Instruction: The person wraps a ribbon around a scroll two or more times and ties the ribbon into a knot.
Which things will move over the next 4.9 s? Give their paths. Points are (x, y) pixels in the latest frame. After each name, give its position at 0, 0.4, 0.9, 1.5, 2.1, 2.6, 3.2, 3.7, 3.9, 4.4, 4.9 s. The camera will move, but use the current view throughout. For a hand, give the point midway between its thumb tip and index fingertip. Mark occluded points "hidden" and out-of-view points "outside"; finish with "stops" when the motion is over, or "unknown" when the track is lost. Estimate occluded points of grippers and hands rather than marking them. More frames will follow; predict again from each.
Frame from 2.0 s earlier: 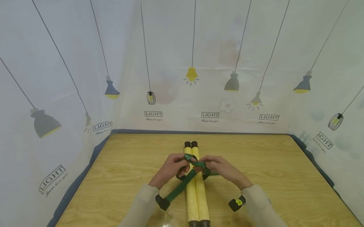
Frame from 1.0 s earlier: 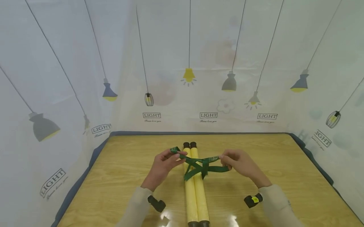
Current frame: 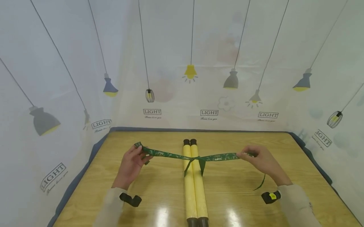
green patterned ribbon: (195, 159) (193, 167) (193, 172) stops
left hand: (145, 146) (134, 149) (130, 154) (129, 164) (128, 166) (114, 160) (101, 165) (139, 161) (153, 164) (173, 170) (180, 172)
right hand: (237, 154) (246, 154) (250, 159) (249, 166) (248, 168) (266, 165) (296, 165) (278, 166) (276, 169) (274, 171) (272, 170)

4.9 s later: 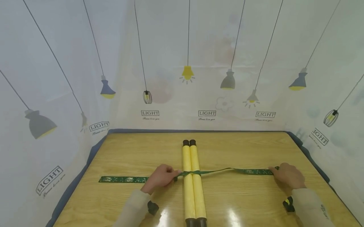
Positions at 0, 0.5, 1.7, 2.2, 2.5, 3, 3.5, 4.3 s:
left hand: (179, 173) (182, 172) (185, 167) stops
right hand: (271, 170) (269, 165) (238, 151) (224, 151) (219, 150) (209, 149) (197, 148) (184, 147)

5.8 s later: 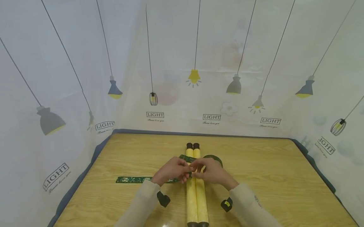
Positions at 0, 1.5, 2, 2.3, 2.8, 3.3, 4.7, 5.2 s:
green patterned ribbon: (193, 173) (189, 177) (189, 177) (190, 177) (190, 176) (189, 176) (190, 176) (194, 181)
left hand: (192, 168) (182, 151) (187, 155) (186, 157) (184, 157) (182, 162) (210, 196) (193, 176)

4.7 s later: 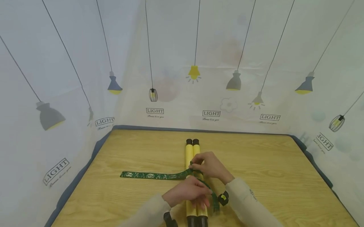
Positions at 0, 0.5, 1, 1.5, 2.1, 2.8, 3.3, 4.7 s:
left hand: (209, 191) (193, 171) (192, 164) (191, 163) (186, 160) (185, 159) (184, 159) (195, 168)
right hand: (190, 164) (192, 164) (191, 164) (190, 165) (199, 178) (219, 184) (228, 188) (198, 162)

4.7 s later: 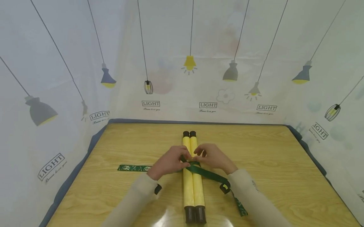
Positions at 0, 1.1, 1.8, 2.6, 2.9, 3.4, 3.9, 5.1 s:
green patterned ribbon: (192, 166) (195, 163) (194, 162) (192, 159) stops
left hand: (191, 160) (191, 157) (189, 155) (190, 156) (186, 157) (182, 158) (182, 154) (183, 154)

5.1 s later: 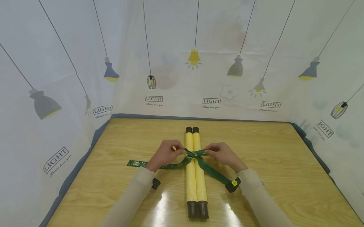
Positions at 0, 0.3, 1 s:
right hand: (204, 150) (211, 150) (218, 153)

